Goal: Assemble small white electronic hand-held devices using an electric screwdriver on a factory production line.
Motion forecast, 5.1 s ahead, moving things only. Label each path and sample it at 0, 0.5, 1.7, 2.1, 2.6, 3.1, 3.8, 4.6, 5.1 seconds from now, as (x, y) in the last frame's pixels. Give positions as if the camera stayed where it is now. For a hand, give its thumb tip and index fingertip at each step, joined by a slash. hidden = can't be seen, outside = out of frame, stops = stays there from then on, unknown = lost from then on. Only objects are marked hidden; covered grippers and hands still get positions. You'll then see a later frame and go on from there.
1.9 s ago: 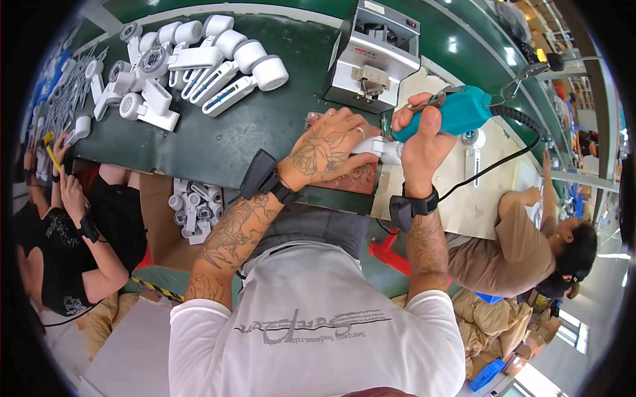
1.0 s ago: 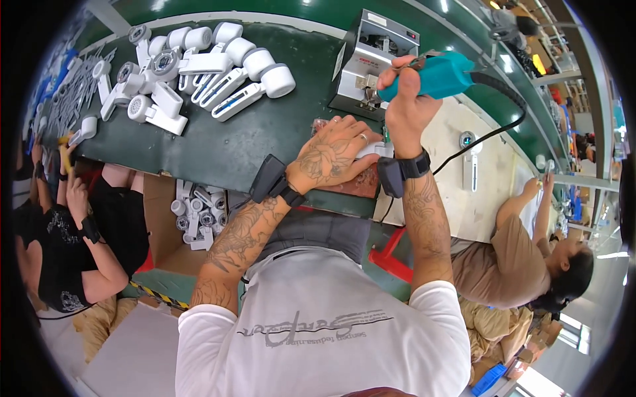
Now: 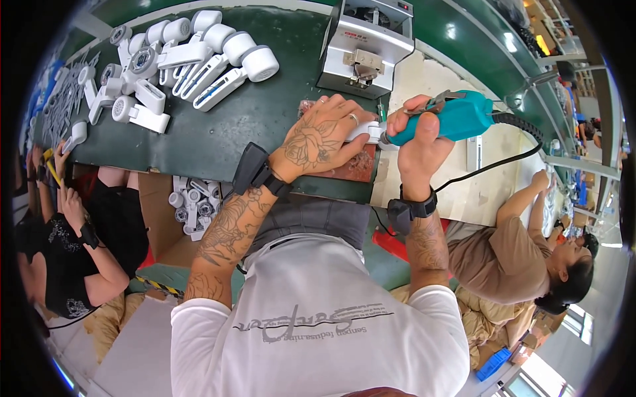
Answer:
teal electric screwdriver: (450, 117) (449, 116) (441, 201) (448, 223) (454, 215) (456, 162) (457, 141) (457, 141) (459, 65)
white handheld fan: (475, 149) (475, 149) (475, 149) (479, 133) (470, 136) (374, 151) (365, 153) (368, 150) (367, 138)
left hand: (362, 139)/(369, 118) (360, 135)/(367, 116) (307, 36)/(302, 14) (480, 150)/(475, 133) (458, 137)/(462, 119) (359, 157)/(369, 141) (363, 159)/(362, 134) (367, 159)/(366, 137) (363, 148)/(368, 122)
right hand: (428, 117)/(410, 104) (429, 119)/(408, 109) (423, 224)/(401, 176) (432, 243)/(416, 197) (441, 231)/(425, 192) (439, 172)/(413, 137) (444, 154)/(413, 107) (441, 153)/(410, 107) (439, 59)/(412, 43)

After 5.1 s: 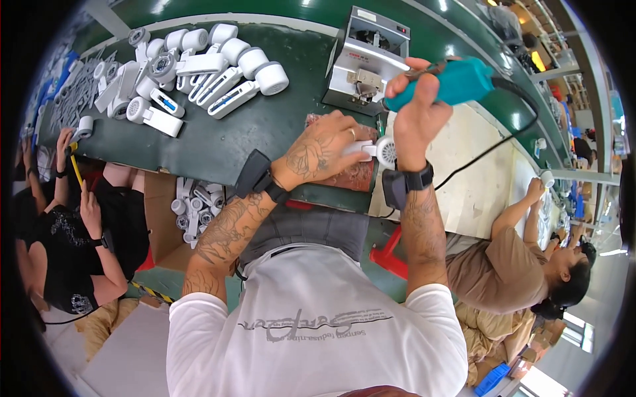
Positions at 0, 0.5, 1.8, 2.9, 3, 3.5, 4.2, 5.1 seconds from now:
teal electric screwdriver: (449, 82) (418, 54) (431, 105) (452, 112) (453, 117) (439, 129) (438, 125) (434, 204)
white handheld fan: (368, 150) (362, 144) (367, 143) (368, 146) (368, 145) (367, 146) (375, 147) (99, 85)
left hand: (363, 160)/(368, 137) (364, 156)/(366, 133) (365, 157)/(367, 133) (361, 153)/(366, 132) (361, 152)/(366, 132) (361, 154)/(369, 133) (358, 151)/(365, 131) (102, 91)/(95, 93)
right hand: (431, 78)/(408, 64) (391, 50)/(381, 53) (406, 102)/(395, 104) (428, 104)/(410, 93) (432, 112)/(413, 99) (420, 130)/(403, 119) (412, 124)/(395, 115) (424, 222)/(401, 185)

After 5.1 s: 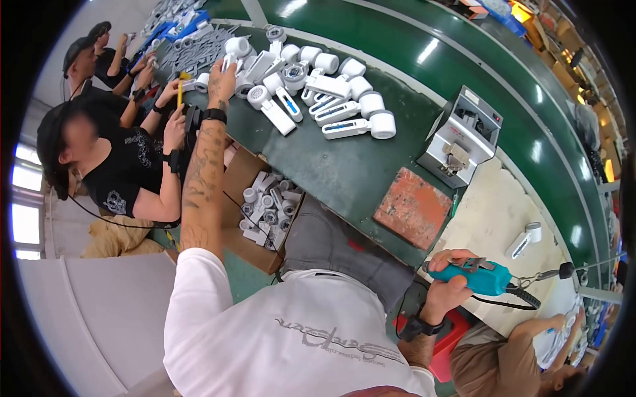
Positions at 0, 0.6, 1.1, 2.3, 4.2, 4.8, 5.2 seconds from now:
teal electric screwdriver: (475, 275) (471, 269) (462, 295) (504, 227) (500, 145) (508, 195) (503, 193)
white handheld fan: (525, 239) (525, 239) (522, 231) (436, 224) (437, 209) stops
left hand: (230, 62)/(221, 61) (477, 163)/(478, 152) (524, 239)/(521, 223) (433, 231)/(438, 212) (434, 220)/(443, 201) stops
right hand: (462, 286)/(454, 252) (450, 271)/(457, 250) (439, 294)/(456, 278) (494, 230)/(481, 198) (484, 137)/(473, 138) (490, 184)/(481, 176) (486, 184)/(476, 185)

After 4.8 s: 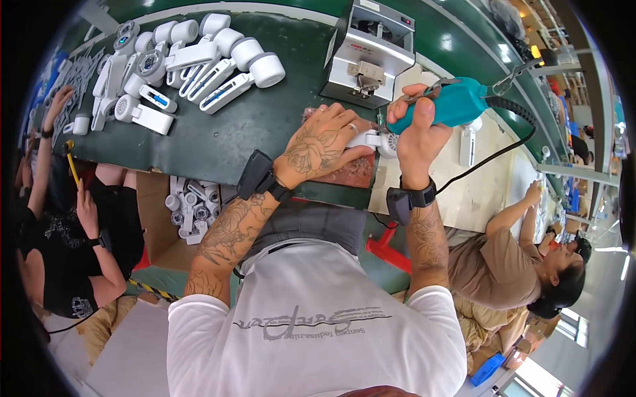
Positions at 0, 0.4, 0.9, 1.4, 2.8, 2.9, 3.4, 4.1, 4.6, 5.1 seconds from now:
teal electric screwdriver: (448, 104) (441, 103) (440, 64) (440, 72) (461, 181) (459, 191) (442, 197) (463, 219) (486, 204) (461, 80)
white handheld fan: (371, 140) (370, 140) (367, 139) (367, 140) (358, 154) (286, 104) (88, 86) hidden hidden (81, 99)
white handheld fan: (469, 141) (469, 141) (469, 141) (469, 141) (469, 141) (469, 141) (469, 141) (467, 132) (439, 152) (373, 138)
left hand: (366, 153)/(367, 127) (367, 152)/(367, 126) (362, 146)/(366, 127) (360, 144)/(367, 125) (339, 162)/(343, 140) (276, 122)/(267, 101) (103, 71)/(95, 73) (472, 144)/(455, 124) (421, 151)/(422, 139) (364, 145)/(367, 125)
right hand: (422, 98)/(407, 90) (417, 99)/(402, 101) (414, 55)/(397, 54) (411, 62)/(395, 65) (464, 187)/(429, 156) (460, 204)/(427, 169) (423, 204)/(408, 177) (447, 223)/(439, 197) (473, 202)/(461, 181) (441, 70)/(418, 61)

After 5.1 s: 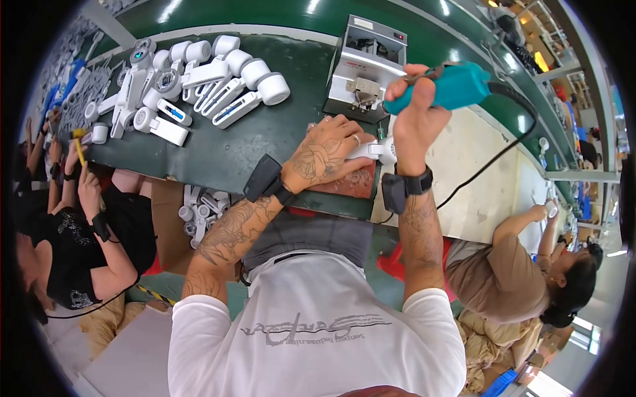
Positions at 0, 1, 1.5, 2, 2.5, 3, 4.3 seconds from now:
teal electric screwdriver: (447, 86) (442, 107) (435, 110) (421, 71) (441, 94) (440, 129) (443, 201)
white handheld fan: (372, 150) (372, 149) (372, 148) (367, 147) (372, 149) (370, 148) (119, 81)
left hand: (365, 158)/(368, 138) (366, 160)/(366, 138) (367, 159)/(364, 139) (364, 153)/(366, 138) (362, 154)/(363, 141) (359, 154)/(366, 139) (125, 76)/(117, 78)
right hand: (426, 79)/(407, 73) (416, 100)/(405, 96) (414, 104)/(402, 109) (395, 65)/(385, 65) (412, 85)/(397, 86) (418, 126)/(405, 119) (429, 210)/(412, 180)

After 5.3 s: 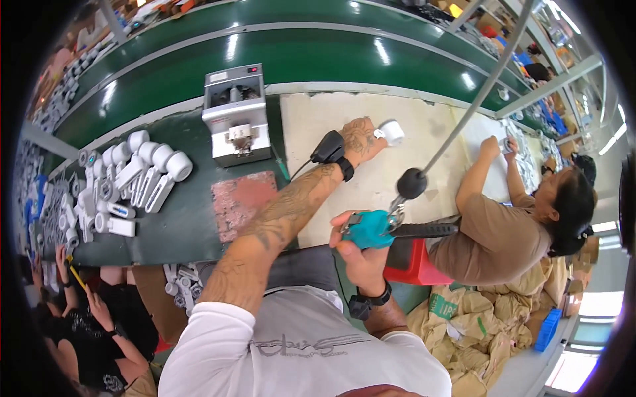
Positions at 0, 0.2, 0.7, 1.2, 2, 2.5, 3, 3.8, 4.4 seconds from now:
teal electric screwdriver: (368, 228) (370, 212) (263, 98) (248, 91) (285, 118) (285, 123) (257, 95) (294, 133) (294, 140)
white handheld fan: (383, 133) (329, 156) (236, 196) (238, 189) (241, 187) (238, 186) stops
left hand: (384, 142)/(370, 133) (331, 163)/(323, 150) (264, 196)/(261, 178) (273, 192)/(269, 173) (272, 193)/(264, 178) (272, 191)/(263, 172) (265, 187)/(261, 174) stops
right hand: (336, 244)/(338, 219) (345, 226)/(336, 202) (235, 108)/(237, 104) (224, 101)/(230, 103) (257, 124)/(260, 127) (261, 131)/(265, 138) (230, 105)/(234, 104) (267, 142)/(268, 140) (268, 154)/(271, 153)

